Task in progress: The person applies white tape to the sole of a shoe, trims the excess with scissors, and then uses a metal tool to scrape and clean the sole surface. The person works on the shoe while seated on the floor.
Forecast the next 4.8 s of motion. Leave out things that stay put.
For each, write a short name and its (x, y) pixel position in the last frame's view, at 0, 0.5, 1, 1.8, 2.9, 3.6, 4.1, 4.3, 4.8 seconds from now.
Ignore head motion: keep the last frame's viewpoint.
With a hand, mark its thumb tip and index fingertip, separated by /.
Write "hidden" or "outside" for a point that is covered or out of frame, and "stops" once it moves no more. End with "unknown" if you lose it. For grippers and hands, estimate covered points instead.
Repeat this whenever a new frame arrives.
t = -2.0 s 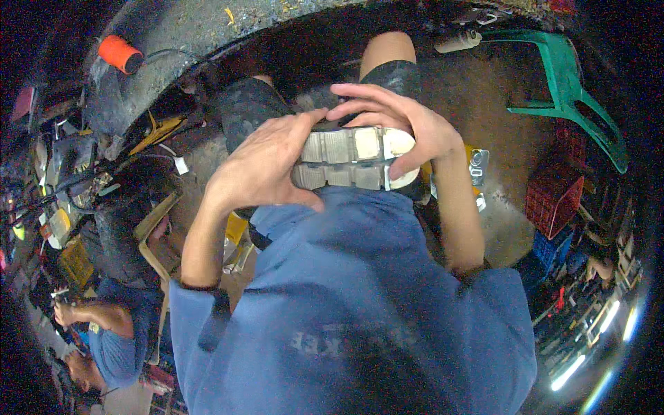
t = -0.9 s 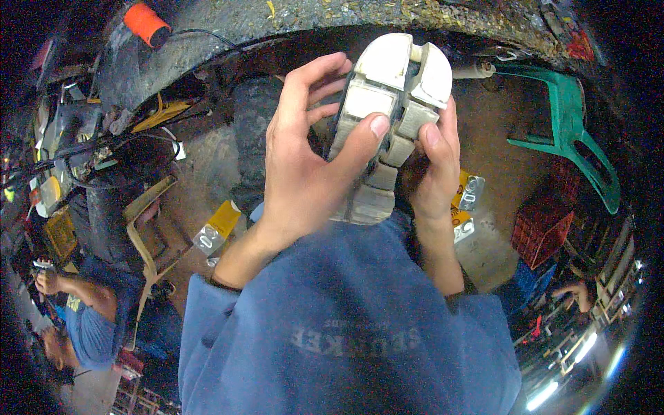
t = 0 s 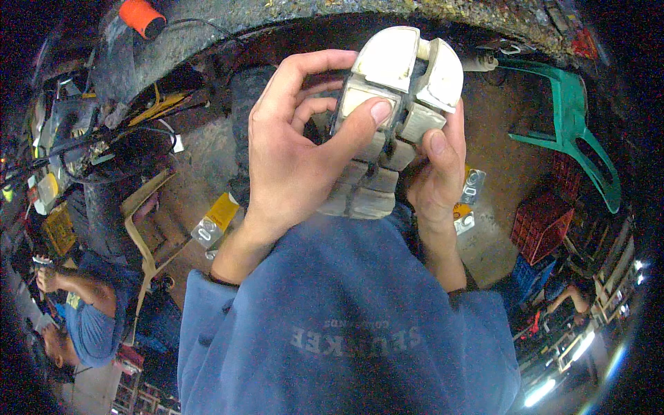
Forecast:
black sneaker with white segmented sole: (392, 124) (384, 126) (362, 118) (344, 128) (348, 115) (334, 125) (332, 126) (323, 127) (309, 127)
left hand: (382, 112)/(351, 65) (373, 104)/(347, 61) outside/(371, 4) (275, 3)/(341, 12) outside (276, 30)/(318, 26) (268, 67)/(302, 45) (247, 89)/(298, 66) (229, 93)/(279, 61)
right hand: (432, 129)/(427, 67) (430, 130)/(424, 69) (418, 94)/(388, 45) (356, 177)/(363, 100) (396, 101)/(410, 50) (355, 107)/(388, 79) (452, 55)/(461, 38) (510, 10)/(510, 11) outside

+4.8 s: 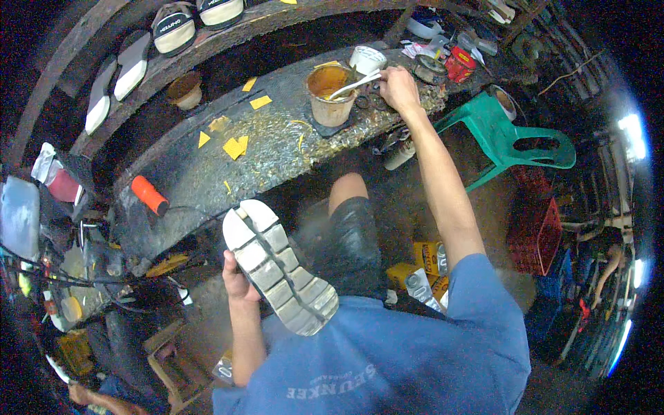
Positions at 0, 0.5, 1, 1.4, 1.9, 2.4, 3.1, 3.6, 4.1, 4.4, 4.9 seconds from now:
black sneaker with white segmented sole: (276, 268) (285, 260) (290, 261) (284, 261) (285, 261) (286, 260) (282, 261) (287, 250) (284, 256) stops
slim silver pen-like tool with blue end: hidden hidden hidden hidden hidden (423, 82) (440, 87) (408, 143) (313, 287) (312, 289) (308, 285)
left hand: (220, 254)/(246, 228) (224, 243)/(254, 219) (233, 238)/(261, 218) (229, 238)/(261, 217) (228, 238)/(263, 215) (233, 234)/(267, 216) (230, 240)/(258, 220) (238, 232)/(270, 207) (240, 245)/(269, 218) (245, 248)/(269, 218) (251, 254)/(270, 221)
right hand: (385, 83)/(379, 76) (400, 68)/(398, 59) (424, 55)/(432, 55) (409, 61)/(417, 61) (406, 75)/(415, 64) (420, 85)/(421, 78) (437, 92)/(432, 80) (447, 145)/(423, 136) (280, 284)/(275, 255) (278, 290)/(272, 261) (276, 268)/(265, 256)

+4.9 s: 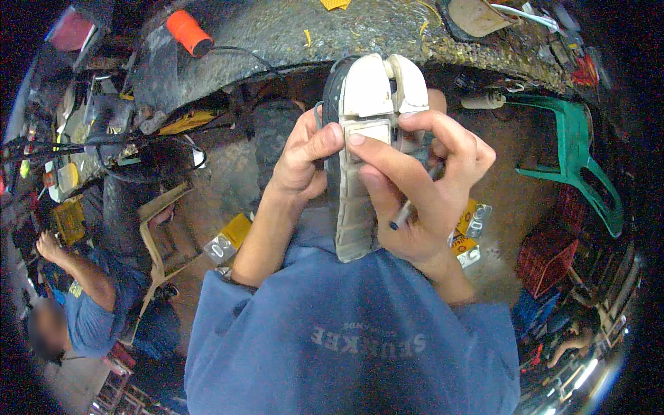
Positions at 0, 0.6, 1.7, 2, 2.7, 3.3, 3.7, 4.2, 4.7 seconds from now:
black sneaker with white segmented sole: (371, 154) (368, 151) (359, 155) (357, 154) (366, 153) (372, 155) (375, 154) (354, 100) (336, 99)
slim silver pen-like tool with blue end: (407, 211) (449, 183) (514, 168) (472, 157) (416, 215) (419, 207) (412, 216) (444, 136) (420, 124)
left hand: (332, 133)/(362, 99) (323, 132)/(353, 95) (297, 127)/(342, 101) (303, 128)/(345, 101) (315, 131)/(352, 104) (336, 146)/(353, 105) (343, 148)/(357, 105) (350, 147)/(334, 81) (346, 163)/(309, 92)
right hand: (364, 167)/(361, 144) (387, 158)/(409, 127) (549, 152)/(501, 133) (531, 152)/(485, 146) (390, 157)/(392, 148) (396, 150)/(397, 144) (387, 155)/(390, 146) (399, 133)/(392, 136) (393, 126)/(381, 135)

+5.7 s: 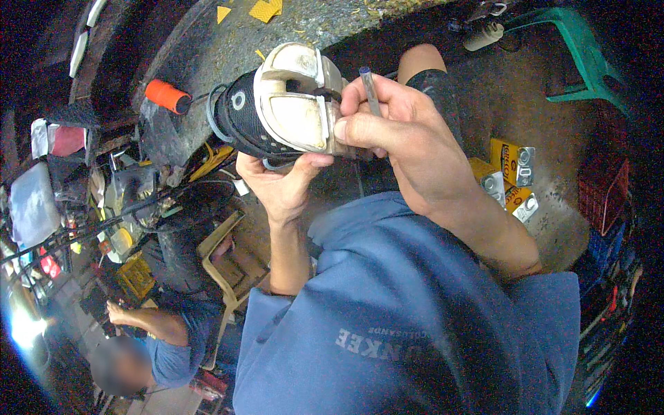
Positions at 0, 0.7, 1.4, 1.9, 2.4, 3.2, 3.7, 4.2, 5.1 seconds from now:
black sneaker with white segmented sole: (293, 109) (301, 107) (331, 141) (334, 141) (341, 139) (345, 140) (347, 141) (334, 166) (353, 189)
slim silver pen-like tool with blue end: (371, 95) (376, 97) (379, 92) (388, 88) (388, 81) (394, 88) (387, 88) (393, 88) (390, 98)
left hand: (327, 153)/(275, 112) (321, 151)/(278, 108) (317, 143)/(310, 104) (324, 138)/(316, 104) (322, 127)/(319, 99) (329, 125)/(327, 99) (333, 125)/(332, 101) (298, 87)/(335, 83) (339, 113)/(368, 109)
right hand: (335, 128)/(339, 112) (328, 147)/(347, 115) (330, 145)/(369, 117) (337, 136)/(371, 113) (337, 123)/(371, 109) (352, 133)/(372, 110) (356, 142)/(382, 116) (344, 106)/(347, 91) (366, 130)/(368, 112)

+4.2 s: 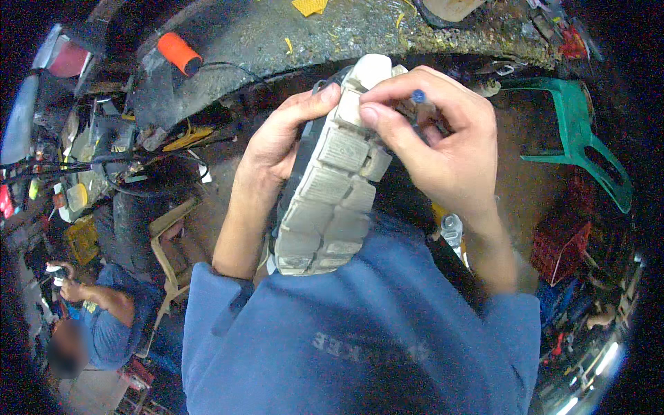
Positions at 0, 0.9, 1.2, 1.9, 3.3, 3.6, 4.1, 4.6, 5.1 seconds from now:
black sneaker with white segmented sole: (334, 166) (343, 193) (337, 192) (345, 195) (323, 129) (325, 138) (315, 74) (308, 79) (304, 82)
slim silver pen-like tool with blue end: (420, 110) (405, 118) (400, 121) (420, 129) (411, 136) (429, 162) (498, 167) (446, 148) (441, 136)
left hand: (325, 83)/(357, 91) (351, 119)/(375, 123) (350, 123)/(371, 125) (353, 126)/(375, 130) (320, 182)/(294, 128) (191, 194)/(280, 118) (239, 163)/(287, 111) (286, 168)/(297, 100) (298, 177)/(294, 109)
right hand: (374, 112)/(379, 100) (376, 140)/(380, 125) (372, 143)/(376, 128) (393, 157)/(395, 138) (373, 163)/(389, 89) (402, 140)/(390, 109) (411, 128)/(422, 105) (374, 125)/(379, 121) (372, 127)/(379, 122)

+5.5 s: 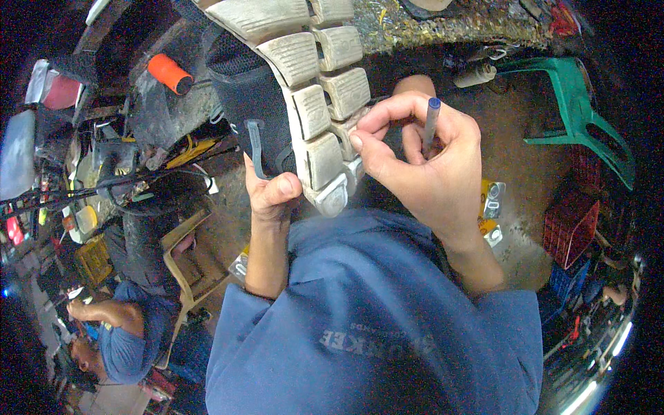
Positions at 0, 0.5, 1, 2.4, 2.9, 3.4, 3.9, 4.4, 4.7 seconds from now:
black sneaker with white segmented sole: (293, 93) (291, 94) (307, 96) (330, 105) (312, 98) (308, 107) (322, 114) (321, 103) (319, 103)
slim silver pen-like tool with blue end: (431, 127) (429, 128) (451, 172) (411, 204) (526, 136) (410, 126) (405, 133) (499, 151) (437, 170)
left hand: (292, 184)/(284, 116) (292, 178)/(288, 115) (253, 169)/(279, 105) (263, 161)/(292, 109) (256, 168)/(291, 128) (263, 188)/(303, 120) (272, 187)/(315, 119) (274, 158)/(324, 120) (282, 151)/(332, 109)
right hand: (359, 138)/(364, 126) (360, 150)/(366, 122) (375, 132)/(380, 118) (377, 169)/(378, 155) (551, 111)/(511, 90) (353, 149)/(360, 114) (349, 156)/(367, 123) (553, 118)/(498, 83) (420, 165)/(423, 140)

